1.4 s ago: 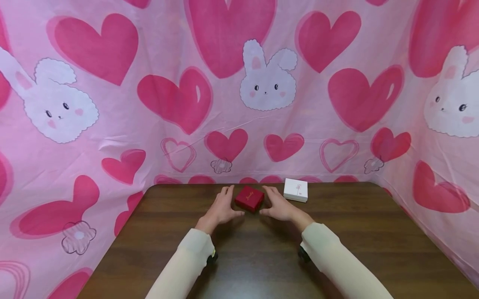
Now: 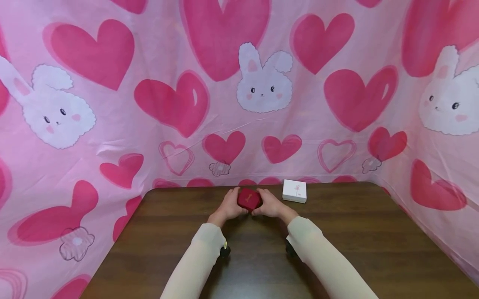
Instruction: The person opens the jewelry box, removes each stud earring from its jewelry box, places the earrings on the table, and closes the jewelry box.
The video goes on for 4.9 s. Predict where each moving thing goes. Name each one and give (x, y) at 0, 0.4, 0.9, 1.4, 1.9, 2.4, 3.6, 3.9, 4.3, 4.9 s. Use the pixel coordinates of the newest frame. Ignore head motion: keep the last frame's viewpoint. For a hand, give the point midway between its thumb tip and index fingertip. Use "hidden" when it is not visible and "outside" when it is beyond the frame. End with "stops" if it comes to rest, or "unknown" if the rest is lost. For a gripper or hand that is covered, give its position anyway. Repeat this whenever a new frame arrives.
red jewelry box lid with gold lettering: (249, 199) (250, 199) (251, 199) (252, 199) (254, 200) (255, 203) (261, 215) (260, 220) (262, 225) (262, 228)
red jewelry box base with black insert: (250, 207) (250, 208) (250, 208) (252, 209) (253, 210) (255, 212) (259, 225) (259, 230) (260, 235) (260, 238)
left hand: (244, 201) (245, 205) (246, 206) (247, 206) (249, 206) (250, 208) (254, 221) (254, 226) (254, 232) (254, 235)
right hand: (253, 204) (252, 205) (253, 207) (255, 208) (257, 208) (259, 210) (267, 223) (267, 228) (268, 233) (267, 237)

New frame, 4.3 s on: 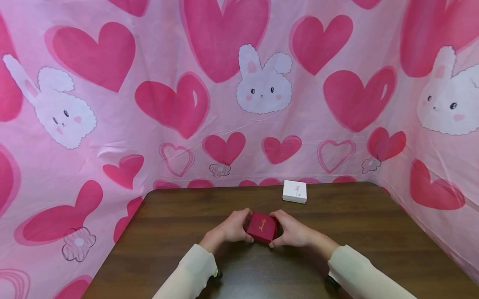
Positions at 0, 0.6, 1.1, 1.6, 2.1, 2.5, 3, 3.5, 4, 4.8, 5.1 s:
right hand: (269, 233) (267, 237) (265, 233) (260, 232) (259, 235) stops

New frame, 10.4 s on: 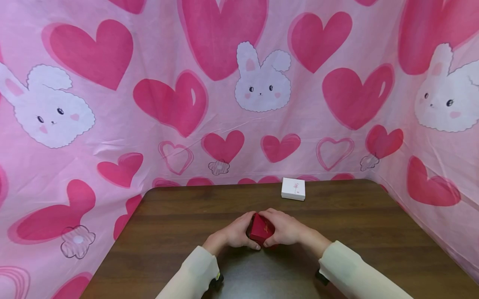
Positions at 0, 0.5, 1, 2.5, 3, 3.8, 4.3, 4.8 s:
red jewelry box lid with gold lettering: (262, 227) (263, 228) (263, 229) (268, 227) (271, 227) (275, 227) (280, 225) (282, 225)
right hand: (261, 233) (262, 233) (262, 234) (269, 234) (272, 233) (276, 233) (280, 231) (282, 229)

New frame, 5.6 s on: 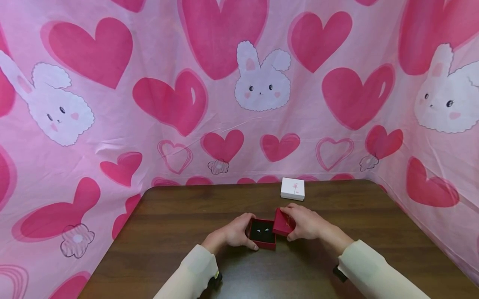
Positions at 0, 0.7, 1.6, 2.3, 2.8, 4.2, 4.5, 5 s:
red jewelry box lid with gold lettering: (284, 223) (284, 218) (287, 215) (295, 216) (300, 217) (304, 217) (304, 217) (305, 211)
right hand: (285, 227) (287, 224) (291, 220) (300, 220) (305, 221) (308, 220) (308, 222) (302, 223)

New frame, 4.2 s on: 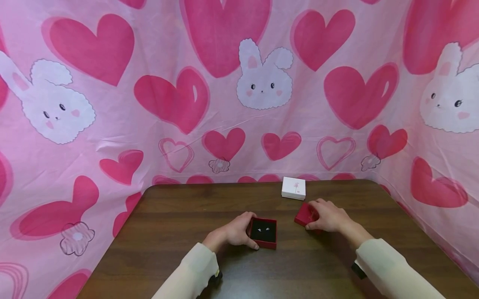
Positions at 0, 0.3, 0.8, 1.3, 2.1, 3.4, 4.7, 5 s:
right hand: (309, 219) (309, 222) (304, 223) (296, 223) (283, 222) (271, 230) (266, 234) (266, 234)

